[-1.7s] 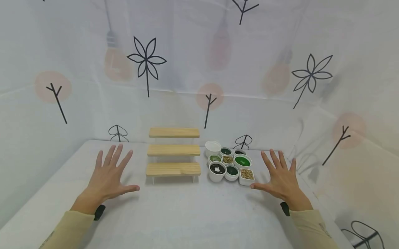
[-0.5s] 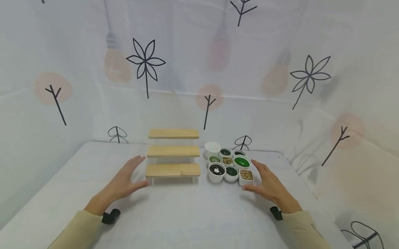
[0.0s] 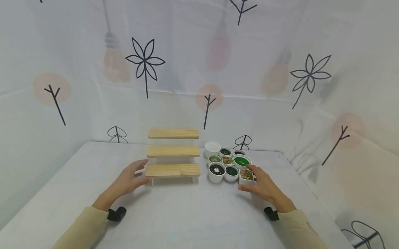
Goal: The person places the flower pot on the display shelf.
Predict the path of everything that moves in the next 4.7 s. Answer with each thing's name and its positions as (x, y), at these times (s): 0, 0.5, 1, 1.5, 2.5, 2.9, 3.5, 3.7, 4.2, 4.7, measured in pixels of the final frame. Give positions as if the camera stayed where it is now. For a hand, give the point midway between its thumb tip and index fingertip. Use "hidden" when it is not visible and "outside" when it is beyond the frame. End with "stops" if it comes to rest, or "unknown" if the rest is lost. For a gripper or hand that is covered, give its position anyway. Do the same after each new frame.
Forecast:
square white pot with tan pebbles: (246, 178) (246, 178) (246, 178) (246, 179) (241, 173) (231, 165) (203, 145) (192, 139) (169, 129) (156, 127)
right hand: (249, 176) (251, 176) (251, 178) (251, 179) (247, 172) (236, 164) (207, 144) (196, 138) (172, 127) (160, 124)

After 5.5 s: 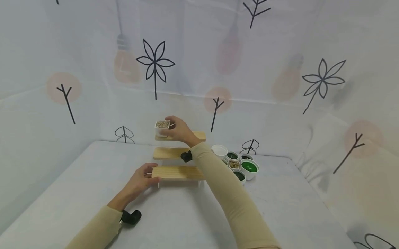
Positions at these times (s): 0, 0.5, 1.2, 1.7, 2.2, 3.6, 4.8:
right hand: (168, 126) (188, 127) (226, 150) (237, 165) (241, 172) (241, 176) (243, 180)

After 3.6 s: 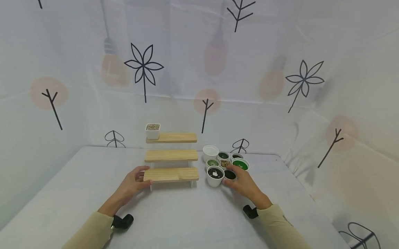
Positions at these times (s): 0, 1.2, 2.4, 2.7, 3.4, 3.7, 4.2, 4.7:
small round white pot with dark green filling: (229, 178) (231, 179) (233, 169) (225, 159) (191, 139) (179, 134) (171, 130) (172, 131)
right hand: (231, 174) (233, 178) (236, 167) (228, 158) (194, 139) (182, 132) (174, 129) (174, 129)

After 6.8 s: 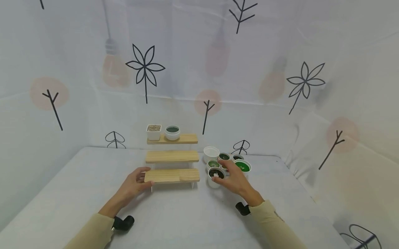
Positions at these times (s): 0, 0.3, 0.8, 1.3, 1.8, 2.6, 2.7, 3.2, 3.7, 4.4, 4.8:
round white pot with dark filling and white spot: (216, 177) (216, 177) (217, 177) (217, 177) (216, 175) (209, 153) (207, 148) (198, 133) (193, 130) (191, 131) (190, 131)
right hand: (221, 170) (220, 173) (220, 175) (220, 175) (221, 173) (212, 149) (210, 145) (202, 131) (197, 125) stops

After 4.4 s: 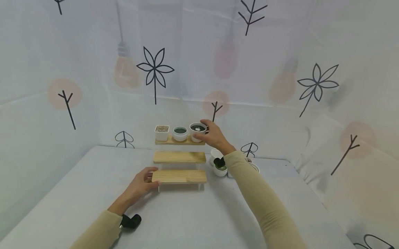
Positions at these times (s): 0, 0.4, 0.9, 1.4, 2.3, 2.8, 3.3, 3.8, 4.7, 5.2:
right hand: (202, 128) (203, 128) (209, 130) (223, 139) (243, 161) (251, 163) (255, 165) (256, 167) (256, 168) (258, 165)

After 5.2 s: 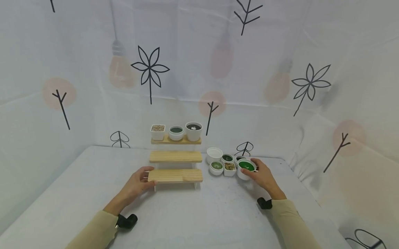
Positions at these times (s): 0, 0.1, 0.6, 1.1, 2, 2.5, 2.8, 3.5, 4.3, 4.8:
large round white pot with bright green filling: (246, 169) (246, 168) (244, 164) (232, 164) (190, 153) (169, 149) (163, 148) (160, 149) stops
right hand: (253, 164) (253, 163) (249, 160) (237, 161) (194, 151) (173, 145) (167, 144) (163, 146) (179, 153) (201, 158)

